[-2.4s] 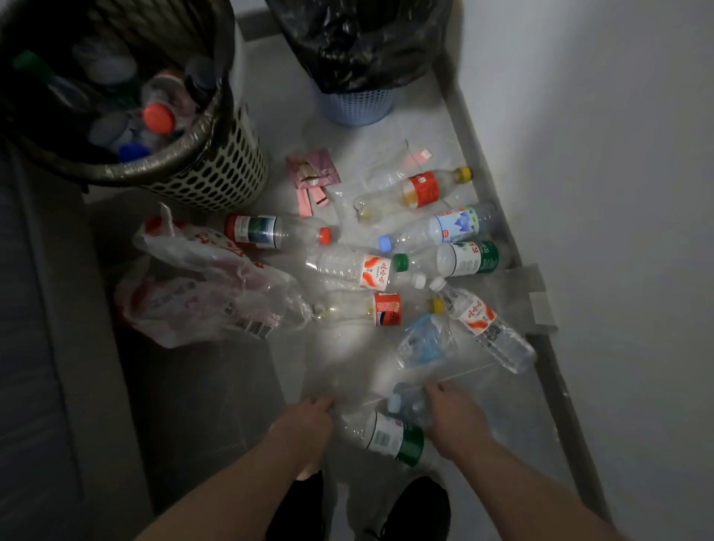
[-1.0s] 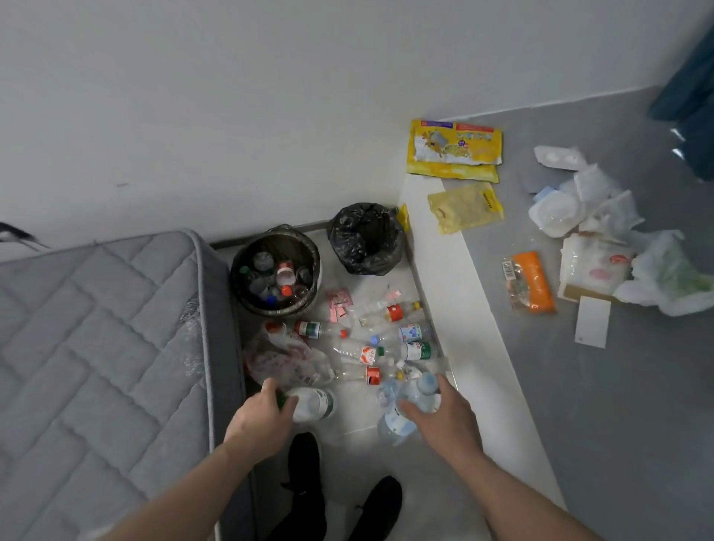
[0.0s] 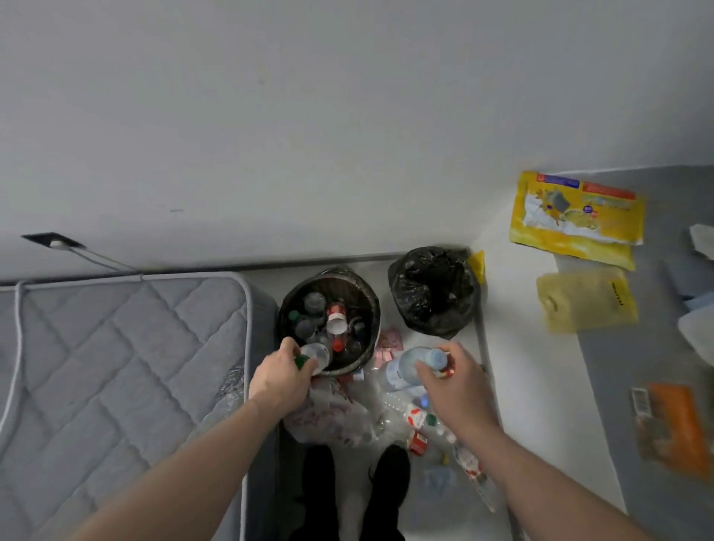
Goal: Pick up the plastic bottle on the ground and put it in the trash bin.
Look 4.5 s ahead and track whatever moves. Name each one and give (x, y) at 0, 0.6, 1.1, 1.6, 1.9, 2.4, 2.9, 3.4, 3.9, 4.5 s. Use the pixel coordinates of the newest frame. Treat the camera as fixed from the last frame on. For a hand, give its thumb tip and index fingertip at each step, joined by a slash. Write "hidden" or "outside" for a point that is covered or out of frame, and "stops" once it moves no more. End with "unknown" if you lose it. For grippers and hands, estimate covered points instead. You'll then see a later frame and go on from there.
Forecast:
green-capped water bottle with green label: (314, 357) (314, 338) (307, 347) (297, 342) stops
pale blue water bottle: (408, 368) (378, 345) (340, 346) (335, 351) (344, 354) stops
left hand: (312, 356)/(297, 358) (317, 336)/(305, 333) (306, 341)/(297, 343) (282, 355)/(285, 333) (293, 352)/(287, 323) (309, 376)/(317, 355) (346, 509)/(348, 479) outside outside (419, 465)/(421, 439)
right hand: (419, 364)/(432, 362) (390, 335)/(400, 333) (344, 339)/(352, 334) (358, 347)/(360, 340) (359, 355)/(374, 333) (385, 407)/(398, 376) outside/(471, 497) outside outside (477, 504)/(488, 478)

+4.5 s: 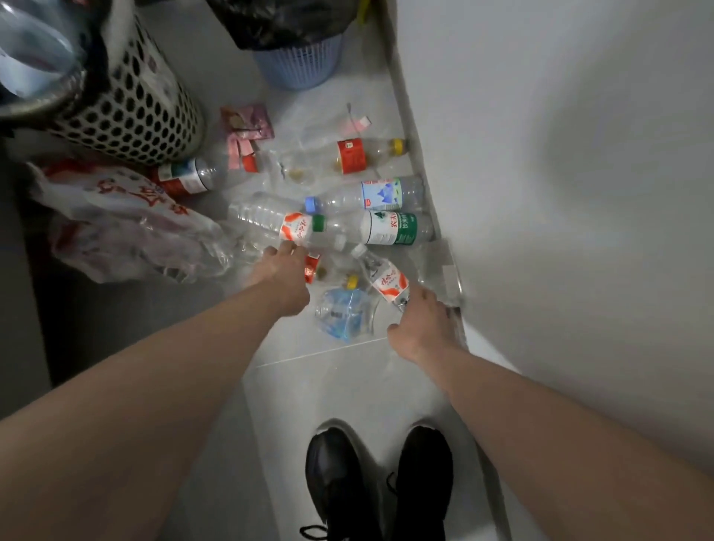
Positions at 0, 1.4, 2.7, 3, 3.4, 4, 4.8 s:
yellow-capped bottle with red label: (307, 267) outside hidden hidden hidden hidden outside
white-capped bottle with red and white label: (390, 283) (606, 121) hidden hidden hidden hidden outside

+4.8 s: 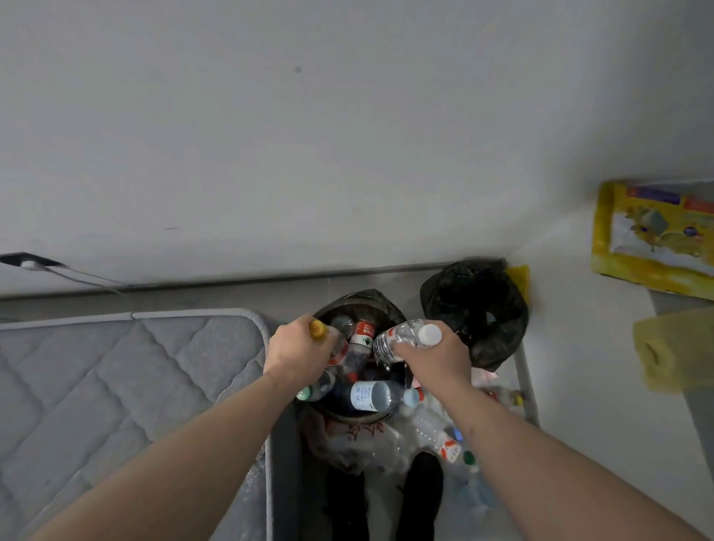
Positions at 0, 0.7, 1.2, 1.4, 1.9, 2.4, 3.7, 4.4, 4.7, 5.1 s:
yellow-capped bottle with red label: (334, 346) (327, 350) (325, 342) (322, 336) (331, 324) stops
white-capped bottle with red and white label: (402, 340) (382, 331) (387, 334) stops
white-capped bottle with red and white label: (441, 440) (441, 440) (441, 440) (441, 440) (441, 440) (441, 440) (441, 440) (420, 441) (467, 493) outside
green-capped water bottle with green label: hidden hidden hidden hidden (512, 469) (512, 469) (512, 469) (514, 471) (533, 509) outside
left hand: (333, 327)/(321, 340) (320, 332)/(309, 326) (322, 330)/(310, 315) (321, 335)/(311, 318) (375, 431)/(375, 393) outside/(422, 499) outside/(496, 540) (441, 469)/(450, 442) (480, 513)/(467, 481) outside
right hand: (395, 343)/(413, 330) (386, 328)/(406, 319) (397, 343)/(429, 323) (412, 355)/(442, 329) (467, 487)/(488, 442) outside outside (490, 482)/(483, 459) (526, 526)/(531, 494) outside

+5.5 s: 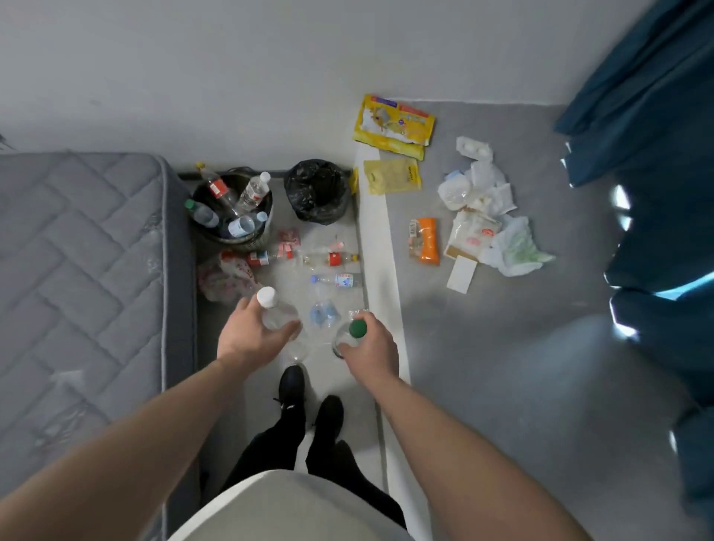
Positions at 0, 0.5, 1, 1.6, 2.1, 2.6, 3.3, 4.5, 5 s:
white-capped bottle with red and white label: (279, 321) (244, 327) (179, 274) (162, 178) (176, 159) (203, 183) (204, 177) (220, 179) (222, 178)
green-capped water bottle with green label: (349, 338) (323, 334) (277, 287) (250, 184) (231, 159) (238, 181) (245, 191) (255, 194) (260, 194)
left hand: (299, 321)/(272, 303) (265, 337)/(235, 317) (185, 251)/(172, 250) (148, 164)/(140, 163) (170, 151)/(165, 149) (194, 174)/(192, 174) (195, 164)/(192, 168) (208, 178)/(206, 175) (211, 182)/(210, 179)
right hand: (341, 347)/(350, 325) (314, 344)/(326, 322) (269, 291)/(281, 272) (244, 183)/(260, 170) (232, 161)/(251, 155) (242, 182)/(254, 177) (260, 191)/(265, 182) (267, 197)/(285, 186) (272, 197)/(289, 190)

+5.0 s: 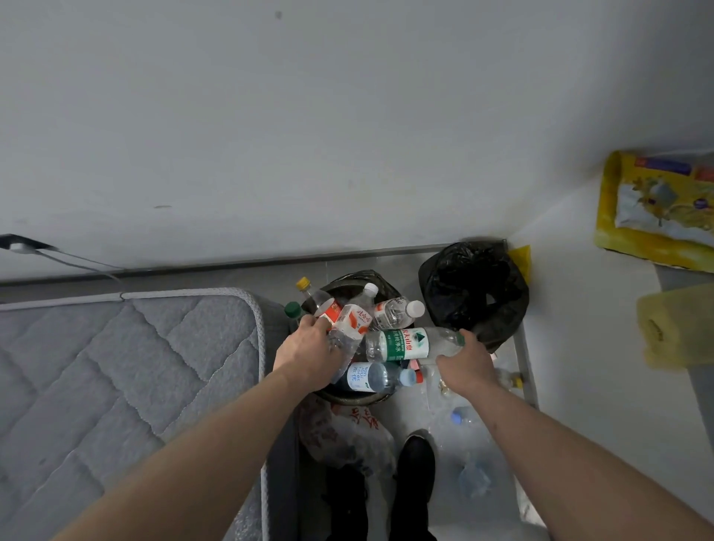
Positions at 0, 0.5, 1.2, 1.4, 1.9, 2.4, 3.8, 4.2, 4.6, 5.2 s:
white-capped bottle with red and white label: (351, 328) (355, 328) (357, 325) (358, 327) (327, 340) (317, 332) (330, 337) stops
green-capped water bottle with green label: (411, 344) (422, 363) (429, 364) (447, 371) (444, 387) (377, 322) (358, 315) stops
left hand: (336, 341)/(330, 326) (348, 353)/(345, 333) (364, 337)/(345, 319) (366, 345)/(341, 324) (342, 353)/(310, 341) (328, 343)/(301, 335) (332, 384)/(310, 362) (374, 487)/(362, 447) outside outside
right hand: (437, 357)/(459, 332) (420, 364)/(420, 344) (431, 352)/(442, 353) (473, 362)/(474, 363) (488, 393)/(474, 400) (356, 376)/(372, 340) (416, 426)/(426, 382) outside/(515, 511) outside outside

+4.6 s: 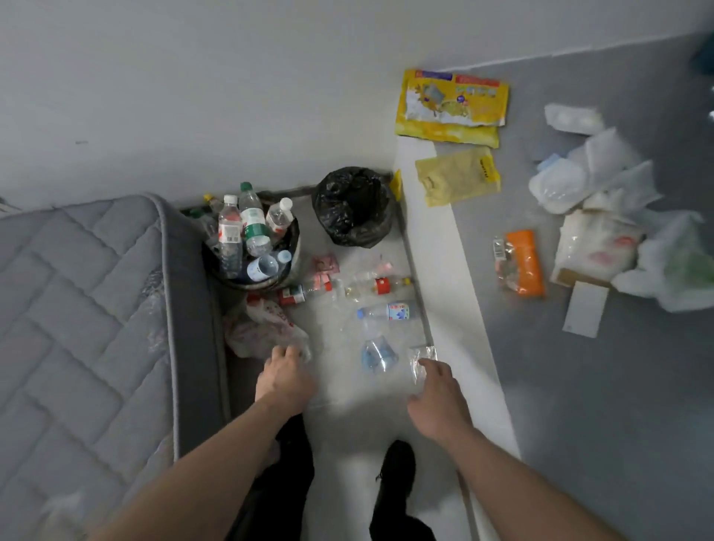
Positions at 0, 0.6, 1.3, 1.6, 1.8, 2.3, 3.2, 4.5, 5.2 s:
yellow-capped bottle with red label: (378, 287) (378, 287) (380, 290) (371, 316) (358, 345) (402, 503) (95, 461) (155, 219) (191, 225)
blue-capped bottle with colorful label: (389, 312) (389, 312) (388, 325) (393, 341) (407, 360) outside (358, 443) (236, 194) (250, 203)
left hand: (310, 375)/(300, 355) (349, 371)/(343, 353) (367, 306)/(363, 290) (361, 340)/(352, 324) (360, 383)/(343, 357) outside/(385, 534) (153, 474)/(123, 471) (172, 220)/(145, 213) (205, 225)/(189, 222)
right hand: (415, 395)/(421, 361) (420, 379)/(426, 352) (398, 329)/(390, 314) (395, 353)/(404, 337) (404, 384)/(420, 369) outside/(562, 488) (316, 459)/(379, 345) (229, 180)/(254, 163) (236, 193)/(247, 178)

